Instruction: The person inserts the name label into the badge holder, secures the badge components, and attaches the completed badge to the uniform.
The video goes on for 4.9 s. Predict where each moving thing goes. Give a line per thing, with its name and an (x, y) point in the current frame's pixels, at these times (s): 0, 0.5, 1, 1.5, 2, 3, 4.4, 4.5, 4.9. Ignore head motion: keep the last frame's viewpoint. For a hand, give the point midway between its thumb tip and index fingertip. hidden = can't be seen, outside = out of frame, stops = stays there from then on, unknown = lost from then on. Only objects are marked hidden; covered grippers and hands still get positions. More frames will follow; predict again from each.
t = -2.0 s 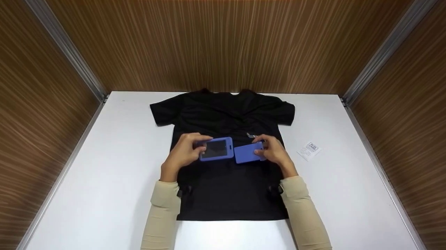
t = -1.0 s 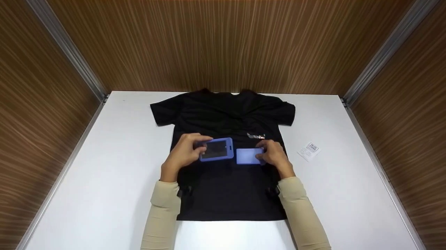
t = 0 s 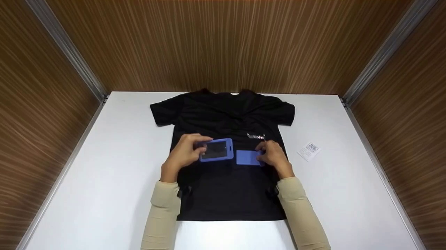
right hand: (261, 153) (262, 153) (264, 151) (274, 146) (292, 141) (316, 143) stops

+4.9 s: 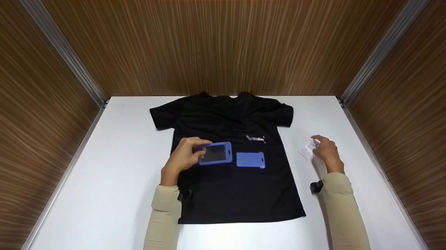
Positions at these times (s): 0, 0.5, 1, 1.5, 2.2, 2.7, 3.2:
white printed name label: (310, 149) (309, 147) (304, 144) (297, 141) (287, 142) (283, 144) (280, 144)
right hand: (318, 142) (316, 140) (313, 136) (306, 132) (297, 135) (294, 136) (291, 136)

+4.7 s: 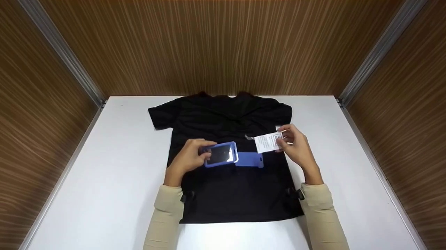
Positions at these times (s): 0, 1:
white printed name label: (269, 142) (259, 146)
right hand: (281, 135) (272, 138)

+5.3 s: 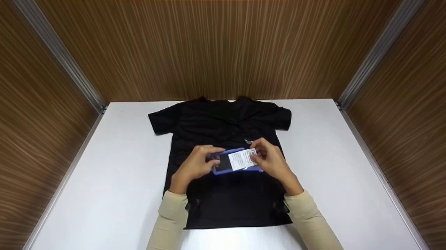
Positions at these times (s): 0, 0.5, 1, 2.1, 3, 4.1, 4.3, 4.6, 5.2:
white printed name label: (243, 159) (240, 160) (237, 161) (232, 163) (221, 156) stops
left hand: (226, 155) (228, 155) (230, 156) (230, 156) (219, 150) stops
right hand: (255, 151) (253, 152) (250, 153) (244, 155) (254, 151) (255, 159) (256, 160) stops

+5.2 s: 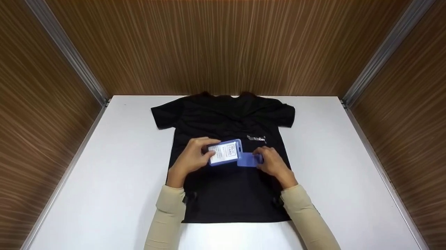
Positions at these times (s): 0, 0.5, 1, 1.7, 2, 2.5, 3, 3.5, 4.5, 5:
blue badge holder back plate: (251, 160) (251, 161) (252, 160) (253, 160) (253, 159) (253, 157) (254, 156) (253, 154) (258, 145) (258, 144)
right hand: (260, 158) (262, 160) (263, 157) (263, 155) (261, 153) (260, 149) (259, 147) (260, 145) (271, 134) (272, 134)

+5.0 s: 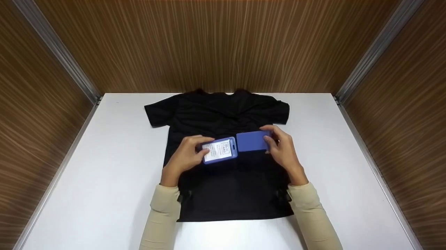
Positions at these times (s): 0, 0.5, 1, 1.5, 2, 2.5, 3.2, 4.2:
blue badge holder back plate: (254, 141) (250, 143) (247, 146) (246, 146) (246, 146) (245, 147) (243, 149) (240, 150)
right hand: (267, 130) (262, 133) (259, 135) (258, 136) (258, 136) (257, 137) (254, 138) (252, 140)

